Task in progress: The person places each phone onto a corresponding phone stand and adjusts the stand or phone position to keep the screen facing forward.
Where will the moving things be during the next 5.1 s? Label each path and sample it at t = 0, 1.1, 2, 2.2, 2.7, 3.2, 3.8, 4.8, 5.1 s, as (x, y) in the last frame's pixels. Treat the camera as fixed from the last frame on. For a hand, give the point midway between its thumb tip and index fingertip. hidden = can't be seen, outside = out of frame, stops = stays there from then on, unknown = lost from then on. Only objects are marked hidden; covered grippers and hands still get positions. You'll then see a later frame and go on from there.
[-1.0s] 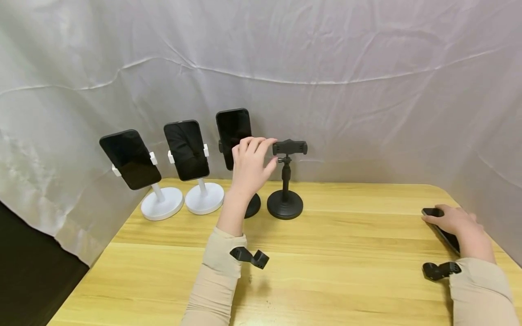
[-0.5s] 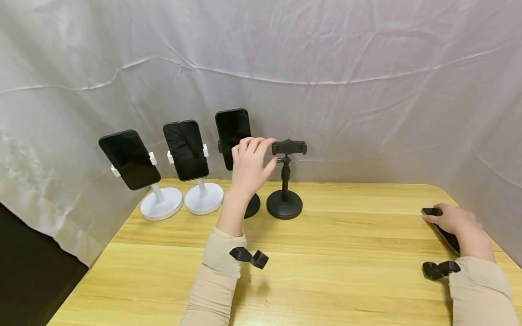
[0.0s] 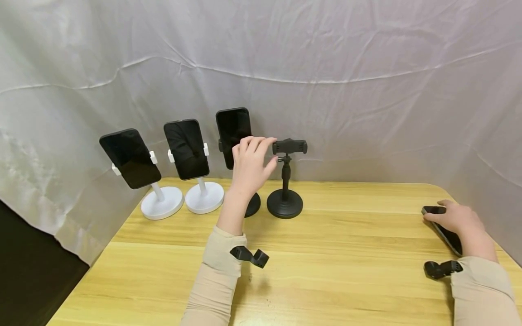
black smartphone with silver-blue edge: (445, 229) (450, 221) (447, 212) (446, 209) (443, 202) (440, 196) (430, 190) (397, 189) (389, 191)
right hand: (433, 207) (440, 193) (439, 184) (439, 181) (437, 174) (434, 168) (424, 161) (389, 165) (380, 167)

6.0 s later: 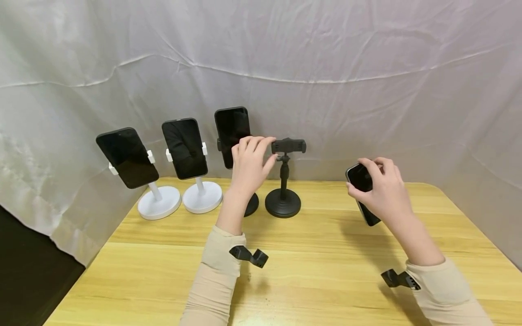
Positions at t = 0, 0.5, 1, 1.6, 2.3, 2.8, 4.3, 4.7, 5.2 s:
black smartphone with silver-blue edge: (365, 195) (356, 198) (348, 199) (336, 193) (323, 185) (315, 178) (299, 157) (297, 155) (296, 152)
right hand: (356, 174) (346, 178) (338, 180) (327, 174) (314, 167) (307, 159) (295, 135) (293, 132) (294, 129)

